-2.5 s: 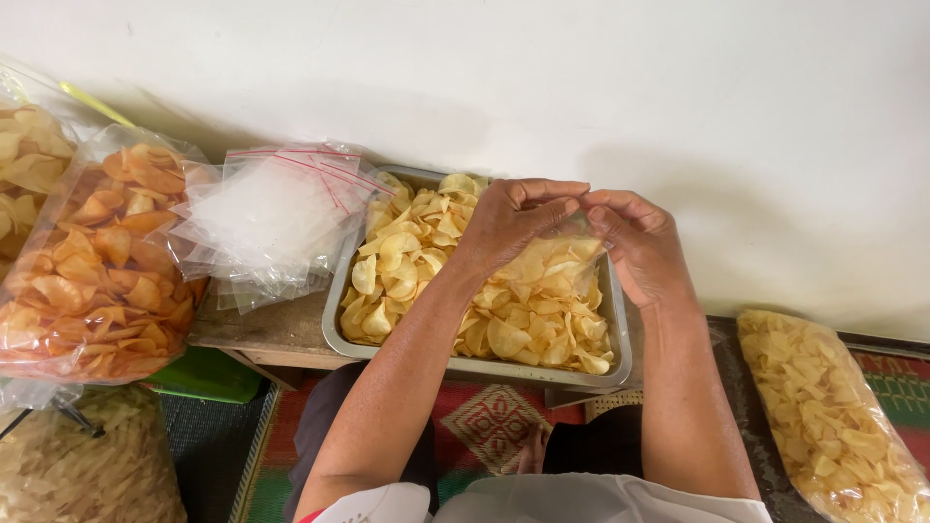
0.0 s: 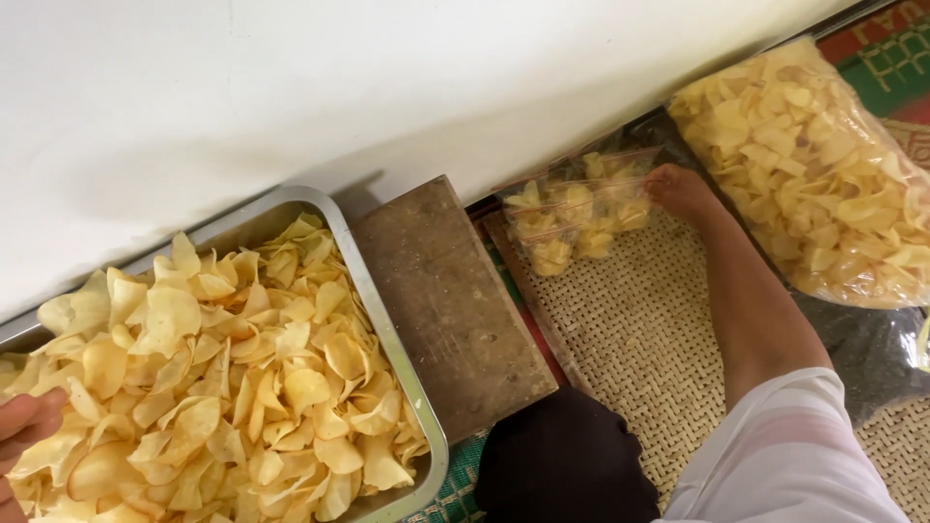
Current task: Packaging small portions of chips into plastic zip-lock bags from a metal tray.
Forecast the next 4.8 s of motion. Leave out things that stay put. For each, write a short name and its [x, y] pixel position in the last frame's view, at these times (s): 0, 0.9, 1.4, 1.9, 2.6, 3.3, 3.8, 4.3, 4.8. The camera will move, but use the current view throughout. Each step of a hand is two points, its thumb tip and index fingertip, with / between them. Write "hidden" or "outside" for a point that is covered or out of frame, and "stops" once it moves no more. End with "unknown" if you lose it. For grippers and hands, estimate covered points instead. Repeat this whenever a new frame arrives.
small zip-lock bag of chips: [616, 196] [622, 194] [482, 334] stops
clear zip-lock bag with red seal: hidden hidden hidden hidden hidden outside outside outside [24, 423]
left hand: [14, 480]/[33, 404] [26, 428]/[64, 388] outside outside outside outside outside outside outside
right hand: [649, 187]/[647, 186] [665, 194]/[677, 161] [649, 120]/[639, 110] [258, 236]/[234, 243] outside outside outside outside outside

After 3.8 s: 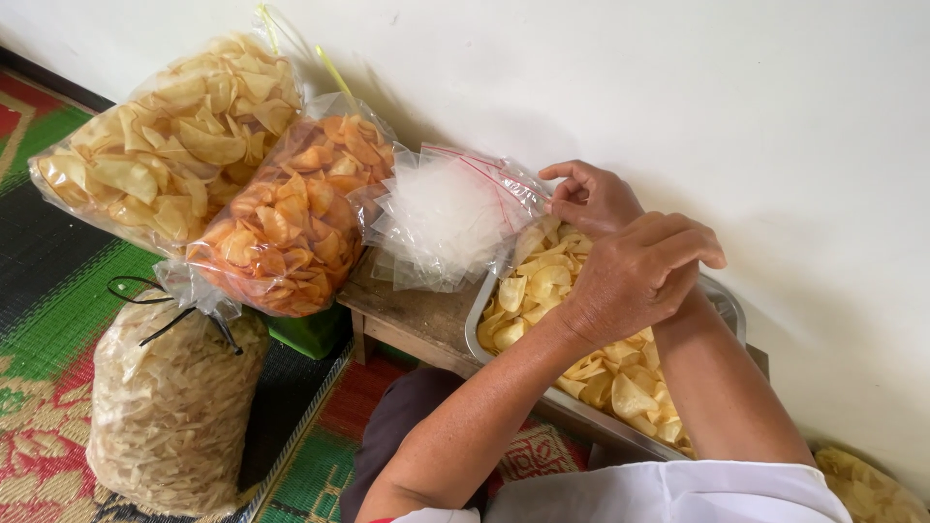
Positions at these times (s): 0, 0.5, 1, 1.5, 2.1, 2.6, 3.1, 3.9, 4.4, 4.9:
clear zip-lock bag with red seal: [487, 208] [532, 153] [665, 287] [707, 340] [686, 335] [685, 336] [682, 340] [687, 355] [690, 368] [691, 372]
left hand: [685, 247]/[710, 263] [676, 241]/[699, 251] [695, 237]/[709, 193] [713, 294]/[715, 289] [715, 292]/[722, 280] [705, 287]/[709, 280] [698, 294]/[696, 289] [702, 314]/[701, 314] [704, 312]/[682, 319] [716, 295]/[705, 310]
right hand: [548, 212]/[543, 180] [587, 168]/[600, 144] [721, 280]/[740, 254] [750, 307]/[752, 291] [732, 304]/[729, 297] [728, 302]/[721, 298] [738, 301]/[728, 296] [721, 334]/[722, 332] [743, 328]/[733, 331] [727, 343]/[722, 334]

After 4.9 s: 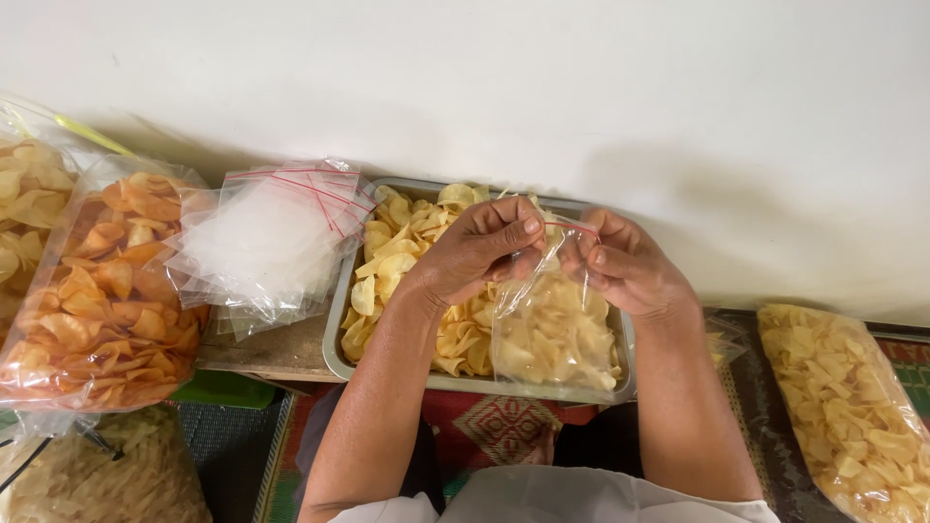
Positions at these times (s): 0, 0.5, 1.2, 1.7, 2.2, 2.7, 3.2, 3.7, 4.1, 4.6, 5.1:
clear zip-lock bag with red seal: [555, 302] [561, 290] [565, 284] [539, 291] [557, 296] [553, 277] [544, 250] [487, 209] [503, 223] [539, 241] [545, 253]
yellow chip: hidden hidden hidden hidden hidden hidden hidden hidden [503, 344] [600, 182] [555, 203]
left hand: [540, 221]/[538, 239] [545, 258]/[545, 251] [548, 275]/[560, 254] [534, 255]/[535, 248] [536, 276]/[534, 283] [540, 254]/[537, 254] [517, 229]/[524, 227] [447, 192]/[460, 188] [469, 203]/[483, 197] [516, 236]/[523, 226] [524, 244]/[534, 233]
right hand: [587, 255]/[583, 247] [585, 270]/[584, 262] [603, 257]/[598, 257] [578, 296]/[568, 291] [595, 273]/[574, 264] [588, 261]/[587, 265] [565, 231]/[573, 212] [515, 340]/[505, 322] [506, 351]/[497, 329] [610, 188]/[628, 179] [575, 203]/[580, 199]

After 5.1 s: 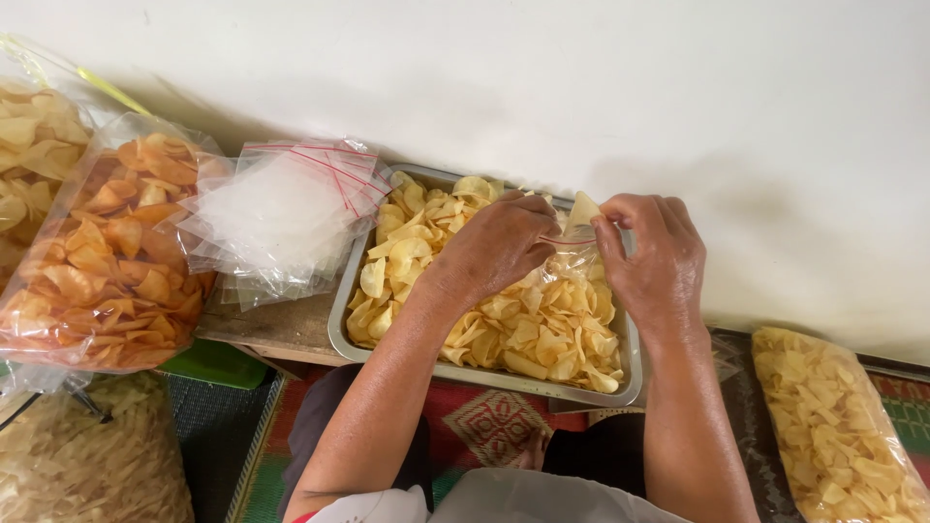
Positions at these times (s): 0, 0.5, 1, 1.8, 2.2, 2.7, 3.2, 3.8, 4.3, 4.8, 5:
clear zip-lock bag with red seal: [567, 261] [560, 261] [563, 262] [565, 224] [545, 209] [558, 218] [564, 222] [576, 243] [582, 273] [579, 273] [580, 265]
yellow chip: [583, 212] [570, 224] [565, 239] [559, 230] [545, 218] [556, 224] [561, 229] hidden hidden hidden hidden
yellow chip: hidden hidden hidden hidden hidden hidden [604, 304] [659, 229] [593, 247] [585, 247] hidden
left hand: [545, 251]/[556, 241] [542, 246]/[554, 231] [546, 248]/[559, 225] [538, 223]/[556, 196] [523, 207]/[534, 174] [534, 217]/[547, 190] [543, 223]/[554, 195] [554, 241]/[569, 217] [570, 259]/[590, 237] stops
right hand: [602, 214]/[609, 210] [598, 227]/[595, 226] [594, 238]/[582, 235] [673, 231]/[623, 202] [631, 297]/[620, 287] [614, 314]/[609, 293] [611, 317]/[602, 303] [663, 218]/[666, 211] [621, 240]/[614, 228] [615, 236]/[610, 232] [614, 249]/[597, 239]

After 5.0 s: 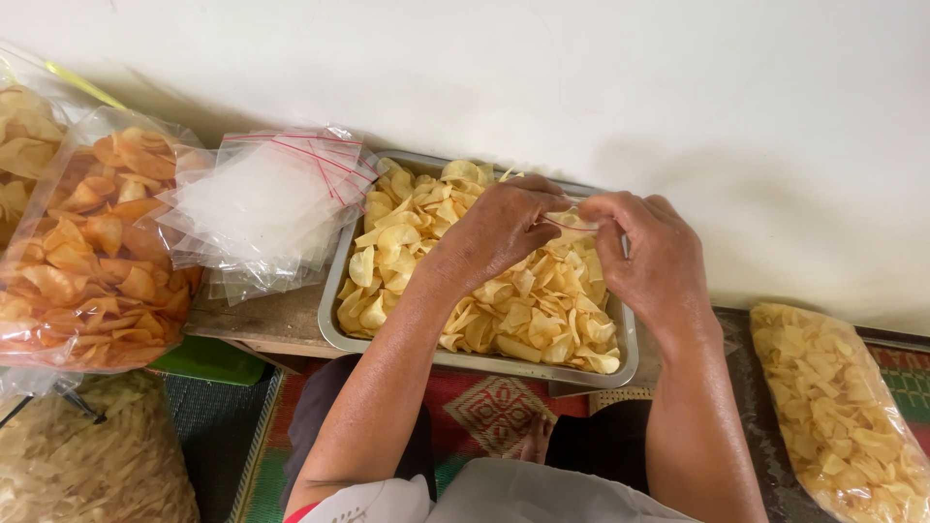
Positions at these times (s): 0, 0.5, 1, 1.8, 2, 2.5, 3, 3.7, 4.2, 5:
clear zip-lock bag with red seal: [570, 243] [558, 206] [560, 214] [579, 253] [577, 257] [571, 248] [540, 198] [549, 208] [569, 244] [571, 246]
yellow chip: hidden hidden [603, 239] [590, 233] [585, 238] [576, 231] hidden hidden hidden hidden
yellow chip: hidden hidden hidden hidden hidden hidden hidden [585, 254] [579, 221] [573, 229]
left hand: [554, 234]/[575, 209] [536, 209]/[552, 180] [539, 217]/[554, 193] [555, 251]/[578, 229] [557, 251]/[578, 230] [552, 239]/[576, 217] [517, 199]/[532, 174] [527, 210]/[542, 185] [550, 235]/[571, 209] [555, 239]/[577, 211]
right hand: [603, 224]/[585, 215] [621, 271]/[607, 252] [612, 246]/[610, 230] [616, 232]/[610, 210] [613, 243]/[597, 222] [619, 231]/[584, 222] [596, 301]/[584, 282] [604, 252]/[586, 240] [601, 216]/[601, 211] [608, 228]/[583, 222]

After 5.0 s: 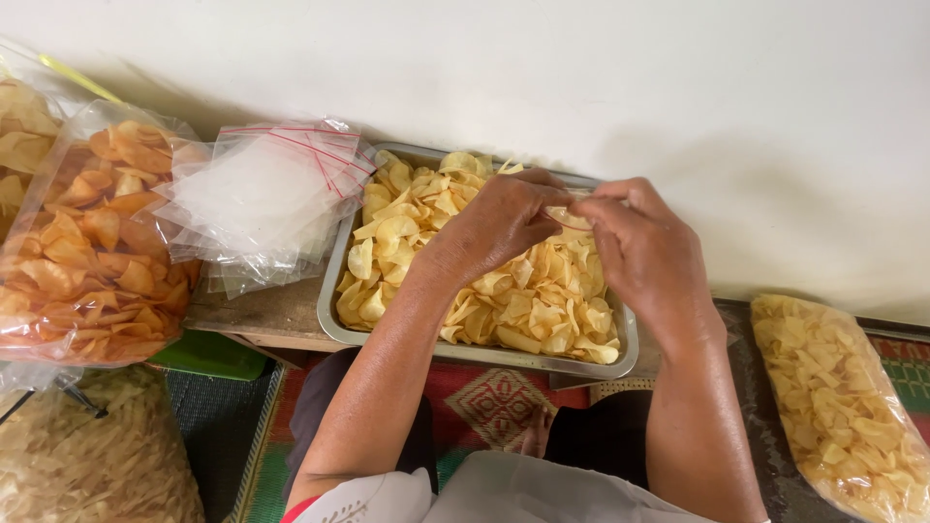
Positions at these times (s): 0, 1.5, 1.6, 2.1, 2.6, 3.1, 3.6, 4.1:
clear zip-lock bag with red seal: [570, 237] [581, 228] [580, 229] [555, 212] [545, 200] [558, 216] [568, 228] [559, 232]
yellow chip: hidden hidden hidden hidden [565, 288] [615, 212] [586, 197] [568, 206]
left hand: [554, 229]/[576, 201] [552, 223]/[571, 211] [552, 224]/[570, 212] [531, 203]/[537, 196] [520, 198]/[532, 185] [531, 214]/[547, 199] [550, 222]/[564, 206] [546, 223]/[565, 200]
right hand: [607, 218]/[582, 213] [620, 196]/[622, 193] [615, 201]/[609, 199] [625, 226]/[615, 219] [574, 284]/[574, 282] [638, 205]/[642, 196] [608, 190]/[602, 180] [589, 202]/[586, 193]

